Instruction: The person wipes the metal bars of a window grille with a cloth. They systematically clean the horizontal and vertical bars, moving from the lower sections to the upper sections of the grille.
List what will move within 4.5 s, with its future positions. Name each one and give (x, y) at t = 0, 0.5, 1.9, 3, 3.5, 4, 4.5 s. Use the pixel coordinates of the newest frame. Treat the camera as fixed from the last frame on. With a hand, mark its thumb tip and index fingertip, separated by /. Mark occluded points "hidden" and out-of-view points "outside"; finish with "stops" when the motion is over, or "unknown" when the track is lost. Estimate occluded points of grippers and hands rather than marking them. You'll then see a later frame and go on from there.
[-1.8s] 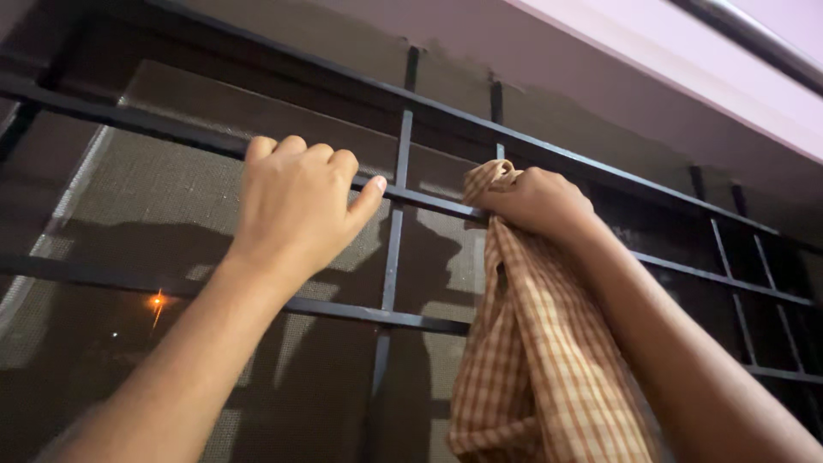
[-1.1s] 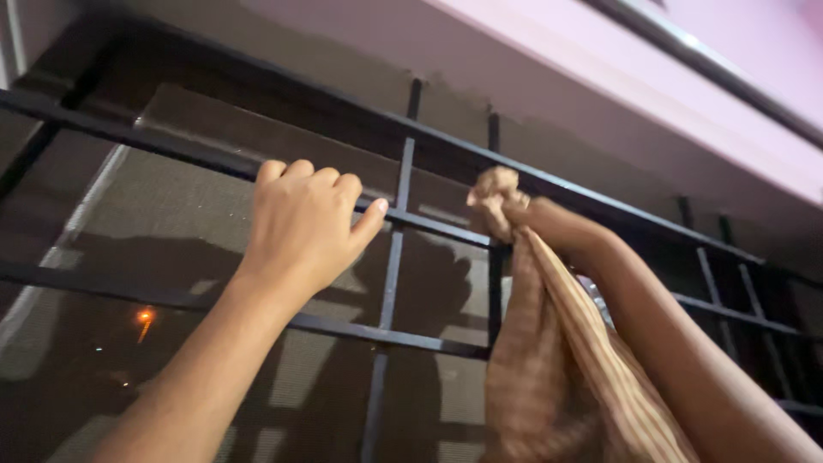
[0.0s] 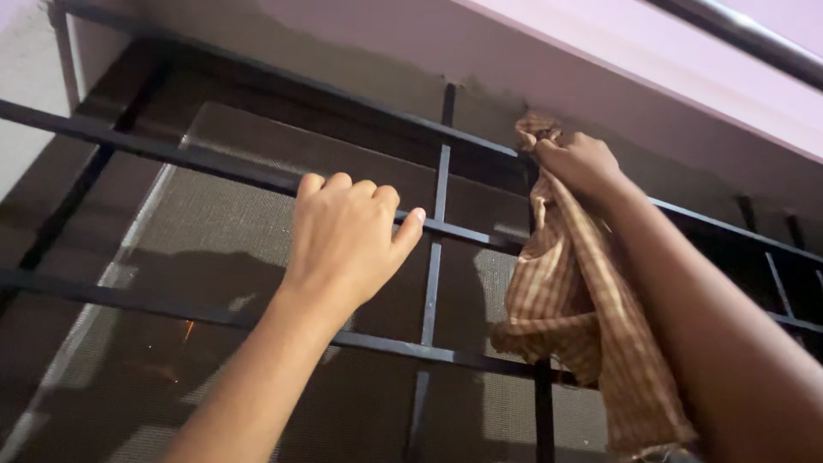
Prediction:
tan checkered cloth: (579, 289) (578, 273) (499, 267) (501, 273) (485, 254) (541, 304) (517, 310)
left hand: (420, 211)/(385, 218) (426, 208)/(389, 211) (420, 221)/(384, 221) (394, 202)/(354, 216) (395, 202)/(357, 218) (379, 203)/(347, 226) (379, 198)/(345, 220)
right hand: (543, 146)/(557, 168) (541, 131)/(545, 109) (455, 113)/(443, 93) (473, 126)/(450, 103) (468, 118)/(471, 87) (519, 160)/(512, 129) (489, 165)/(490, 138)

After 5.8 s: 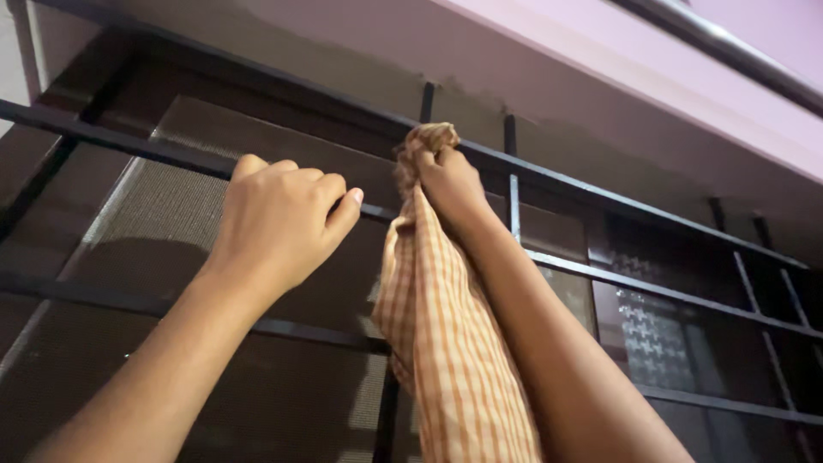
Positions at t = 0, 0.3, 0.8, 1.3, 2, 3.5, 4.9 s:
tan checkered cloth: (444, 315) (485, 334) (434, 308) (573, 379) (510, 389) outside outside
left hand: (355, 194)/(328, 214) (354, 193)/(327, 213) (357, 193)/(332, 207) (342, 192)/(314, 215) (347, 187)/(318, 208) (533, 341)/(487, 347) (460, 377)/(420, 362)
right hand: (422, 144)/(429, 157) (404, 208)/(414, 223) (412, 140)/(420, 154) (472, 258)/(489, 253) (449, 242)/(450, 231) (570, 297)/(581, 249) (775, 333)/(759, 304)

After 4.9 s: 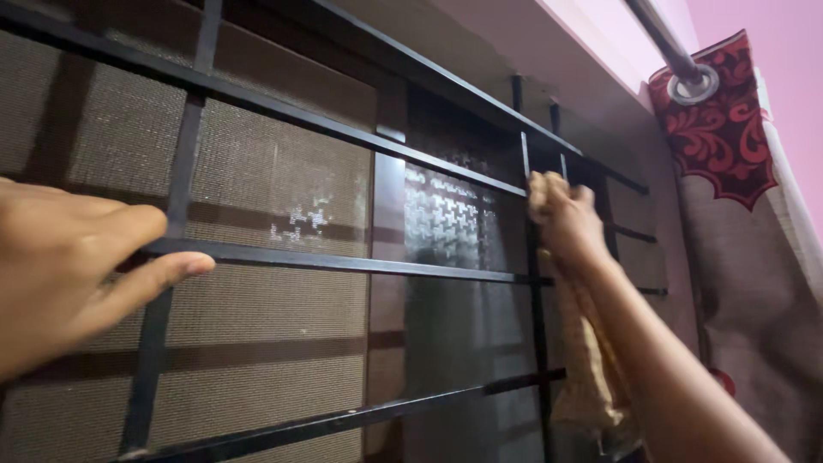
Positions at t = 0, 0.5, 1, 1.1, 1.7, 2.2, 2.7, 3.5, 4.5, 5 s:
tan checkered cloth: (581, 328) (591, 332) (591, 339) (594, 337) (550, 277) (584, 297) (606, 297) (605, 280) (632, 383) (634, 403)
left hand: (204, 273)/(144, 260) (162, 274)/(118, 271) (181, 258)/(143, 260) (208, 253)/(193, 263) (182, 280)/(120, 273) (180, 286)/(128, 290) (168, 280)/(130, 266) (168, 283)/(134, 274) (202, 298)/(176, 292) (204, 306)/(179, 300)
right hand: (552, 218)/(546, 193) (545, 198)/(547, 194) (550, 206)/(543, 188) (566, 212)/(556, 188) (508, 163)/(520, 155) (525, 168)/(527, 181) (539, 160)/(539, 173) (557, 181)/(559, 180) (542, 236)/(545, 251) (557, 257)/(560, 260)

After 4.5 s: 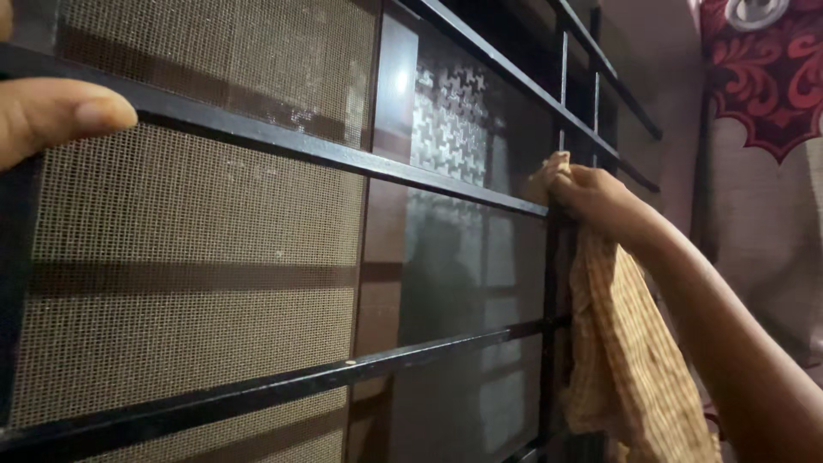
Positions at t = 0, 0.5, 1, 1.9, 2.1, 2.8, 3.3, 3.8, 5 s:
tan checkered cloth: (617, 328) (618, 348) (604, 355) (612, 351) (618, 352) (612, 353) (611, 327) (636, 318) (615, 412)
right hand: (550, 170)/(547, 188) (563, 194)/(563, 198) (598, 245)/(587, 199) (578, 227)/(576, 205) (592, 230)/(585, 200) (582, 240)/(577, 215) (587, 180)/(600, 179) (595, 206)/(585, 192) (564, 281)/(566, 278)

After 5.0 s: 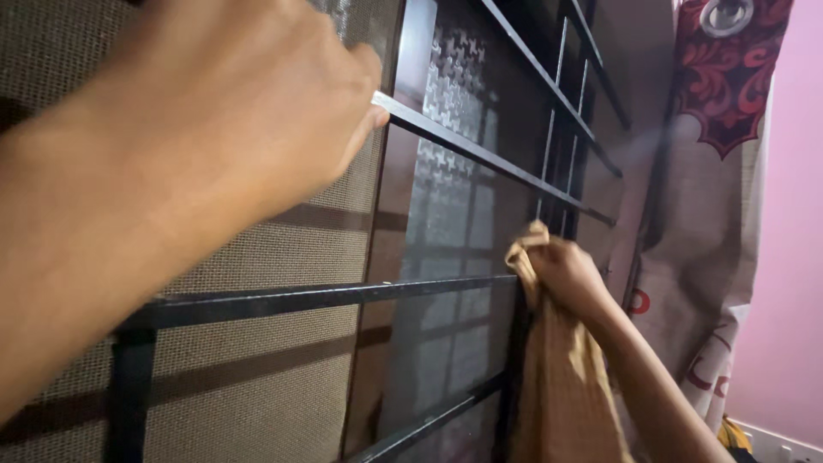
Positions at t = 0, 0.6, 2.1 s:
tan checkered cloth: (563, 360) (567, 355) (581, 362)
left hand: (340, 115)/(281, 79) (347, 110)/(274, 99) (352, 108)/(311, 92)
right hand: (532, 248)/(534, 246) (544, 256)/(535, 249) (557, 232)/(561, 236)

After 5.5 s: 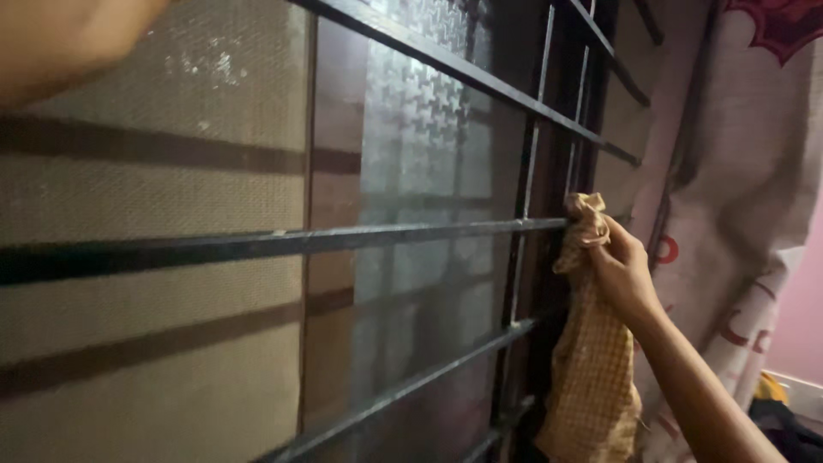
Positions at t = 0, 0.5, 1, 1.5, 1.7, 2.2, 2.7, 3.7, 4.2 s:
tan checkered cloth: (592, 341) (538, 409) (550, 420) (558, 418) (537, 407) (555, 436) (590, 443) (563, 415) (586, 394)
right hand: (591, 237)/(588, 215) (513, 271)/(519, 262) (512, 292)/(510, 279) (517, 278)/(508, 270) (529, 267)/(521, 258) (520, 299)/(523, 281) (549, 318)/(544, 294) (565, 261)/(576, 248) (548, 259)/(558, 266)

